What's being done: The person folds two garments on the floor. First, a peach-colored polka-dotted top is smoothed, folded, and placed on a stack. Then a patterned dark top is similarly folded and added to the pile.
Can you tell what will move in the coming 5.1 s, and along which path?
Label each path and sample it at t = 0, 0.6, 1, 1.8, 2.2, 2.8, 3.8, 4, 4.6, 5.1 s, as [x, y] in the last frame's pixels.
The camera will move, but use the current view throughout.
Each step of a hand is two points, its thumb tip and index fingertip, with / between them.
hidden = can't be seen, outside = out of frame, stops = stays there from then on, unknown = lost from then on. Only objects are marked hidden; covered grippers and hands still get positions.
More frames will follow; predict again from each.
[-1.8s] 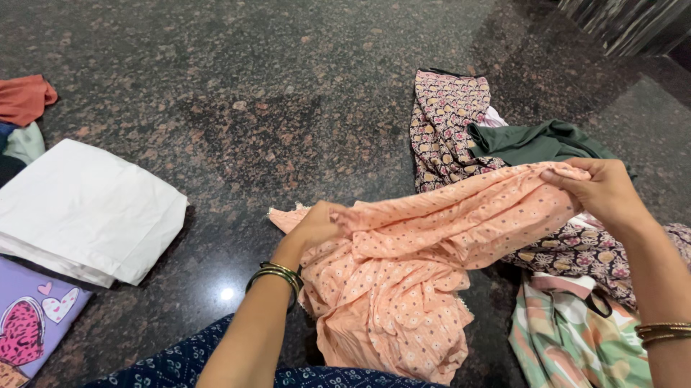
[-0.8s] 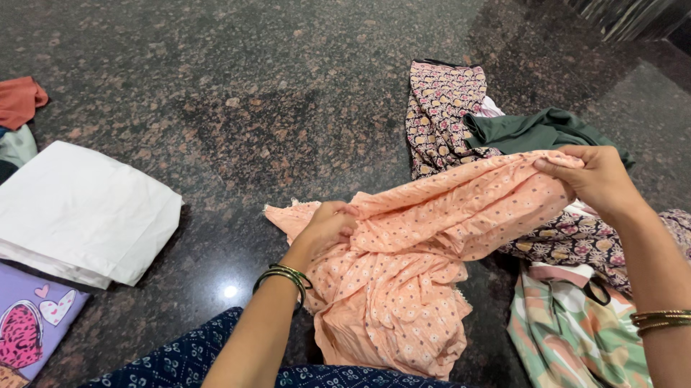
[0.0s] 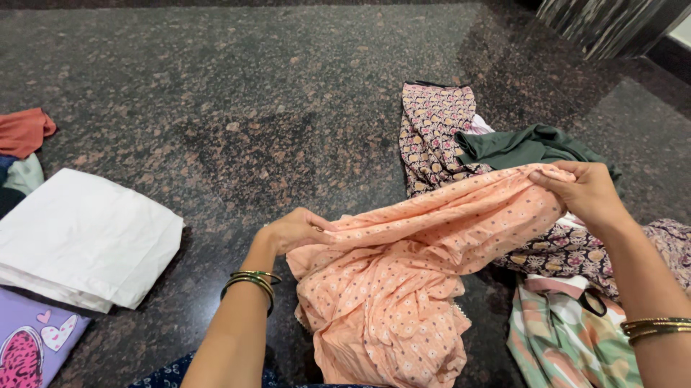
peach polka-dotted top: [394, 269] [451, 199] outside hidden hidden hidden outside outside outside outside
left hand: [331, 240]/[338, 232] [268, 85]/[268, 71] unknown
right hand: [535, 176]/[530, 175] [552, 113]/[537, 117] outside unknown

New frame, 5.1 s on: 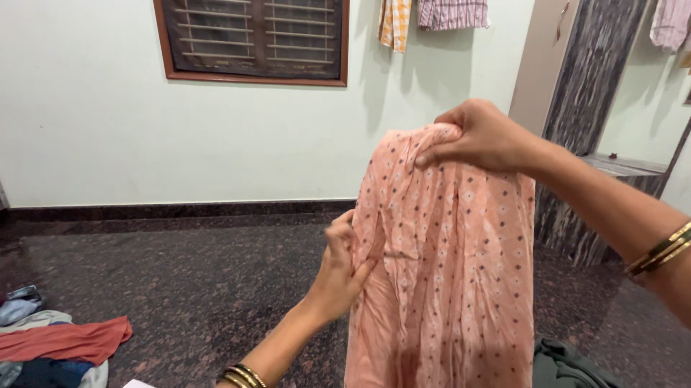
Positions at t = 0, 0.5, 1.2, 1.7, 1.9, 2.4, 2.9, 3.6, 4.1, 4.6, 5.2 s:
peach polka-dotted top: [443, 264] [428, 261] [426, 281] [315, 227] [325, 244] outside outside outside outside outside outside
left hand: [373, 252]/[358, 225] [360, 227]/[363, 233] [368, 327]/[353, 254] [280, 223]/[289, 192] [269, 282]/[276, 264] outside outside [272, 384]/outside [336, 373]/[317, 351] [325, 386]/[301, 364] [339, 379]/[339, 356]
right hand: [422, 163]/[428, 159] [425, 143]/[437, 134] [395, 182]/[392, 166] [328, 130]/[332, 129] [370, 225]/[360, 202] outside outside outside [399, 381]/[402, 377] [367, 355]/[370, 352] outside

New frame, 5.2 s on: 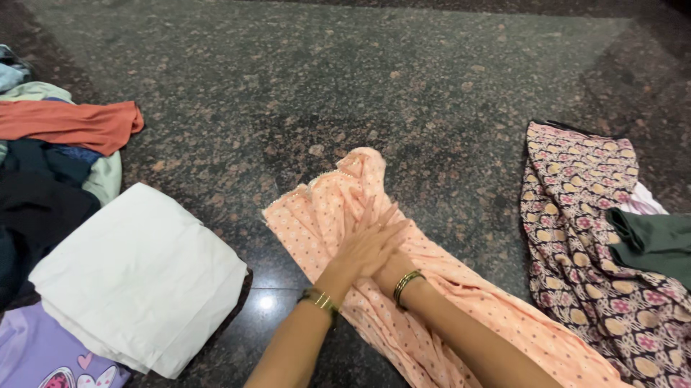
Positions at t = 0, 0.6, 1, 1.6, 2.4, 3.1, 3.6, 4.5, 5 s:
peach polka-dotted top: [416, 289] [439, 314] [446, 310] [437, 323] [461, 317] [469, 319] [530, 321] [456, 327] [432, 334]
left hand: [402, 245]/[404, 215] [323, 226]/[293, 201] [276, 231]/[271, 226] [286, 248]/[301, 230] [383, 332]/[366, 275] [385, 339]/[381, 290] [399, 316]/[402, 280] [389, 336]/[391, 328] [392, 305]/[368, 269]
right hand: [369, 265]/[362, 255] [461, 342]/[472, 291] [482, 323]/[482, 274] [546, 336]/[560, 299] [636, 318]/[648, 305] [526, 275]/[530, 287] outside [433, 306]/[432, 300] [481, 336]/[495, 303]

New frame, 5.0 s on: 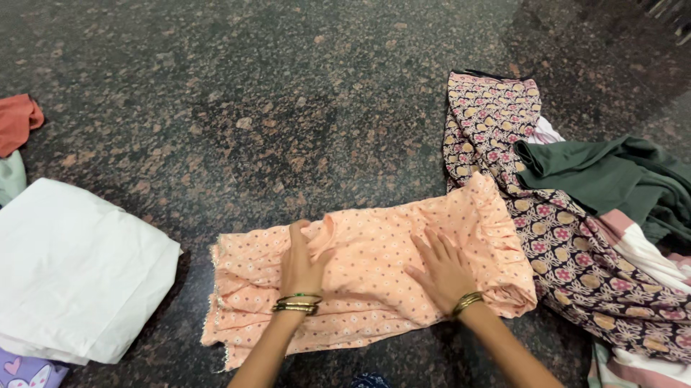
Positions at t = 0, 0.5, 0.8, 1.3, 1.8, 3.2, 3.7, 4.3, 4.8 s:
peach polka-dotted top: [373, 272] [383, 269] [394, 262] [315, 275] [300, 269] [319, 238] [319, 251] [319, 280] outside
left hand: [333, 253]/[308, 226] [400, 282]/[398, 247] [387, 280]/[371, 243] [394, 304]/[386, 273] [296, 301]/[285, 297] [233, 231]/[270, 221] [308, 259]/[250, 239] [293, 299]/[296, 272] outside
right hand: [414, 266]/[423, 236] [499, 249]/[503, 248] [510, 207]/[536, 219] [267, 276]/[272, 268] [313, 282]/[311, 244] [308, 298]/[310, 259] [347, 255]/[354, 221] [357, 277]/[345, 281] [246, 358]/[232, 350]

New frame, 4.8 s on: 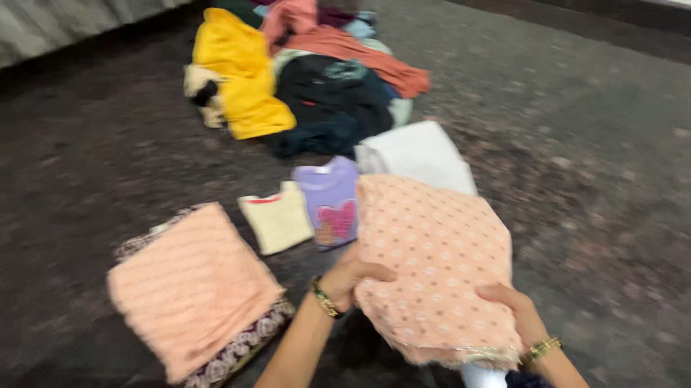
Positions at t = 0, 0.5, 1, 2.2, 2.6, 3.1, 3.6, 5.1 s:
peach polka-dotted top: [434, 267] [173, 293] [184, 291] hidden hidden hidden hidden hidden
dark floral patterned top: outside outside outside outside outside outside outside [620, 339]
left hand: [395, 276]/[402, 237] [151, 331]/[132, 294] [156, 326]/[91, 293] [649, 281]/[678, 228] outside outside outside outside/[681, 384]
right hand: [484, 290]/[461, 282] [231, 281]/[232, 261] [246, 292]/[254, 248] outside outside outside outside outside

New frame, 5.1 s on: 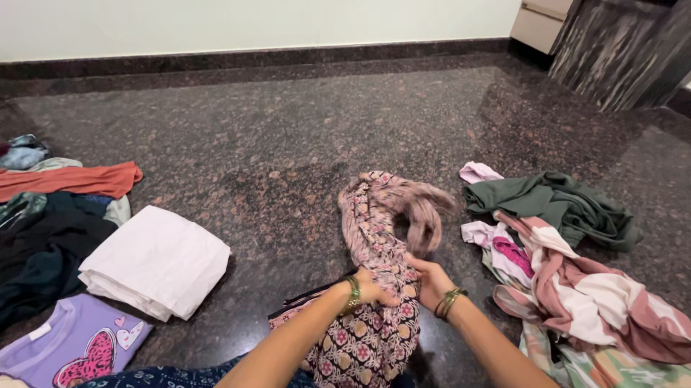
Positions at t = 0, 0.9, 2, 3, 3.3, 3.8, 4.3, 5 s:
dark floral patterned top: [378, 269] [379, 269] [351, 255] [370, 215] [349, 220] [355, 218] [363, 256] [353, 187]
left hand: [393, 289]/[393, 272] [362, 305]/[369, 305] [327, 200]/[338, 212] [296, 141]/[275, 121] [336, 234]/[313, 226] [343, 250]/[346, 255] [289, 247]/[297, 256] [269, 206]/[253, 204]
right hand: [410, 254]/[398, 260] [395, 287]/[393, 260] [417, 206]/[394, 218] [442, 141]/[457, 127] [412, 243]/[415, 237] [381, 241]/[365, 244] [426, 295]/[443, 297] [480, 201]/[476, 204]

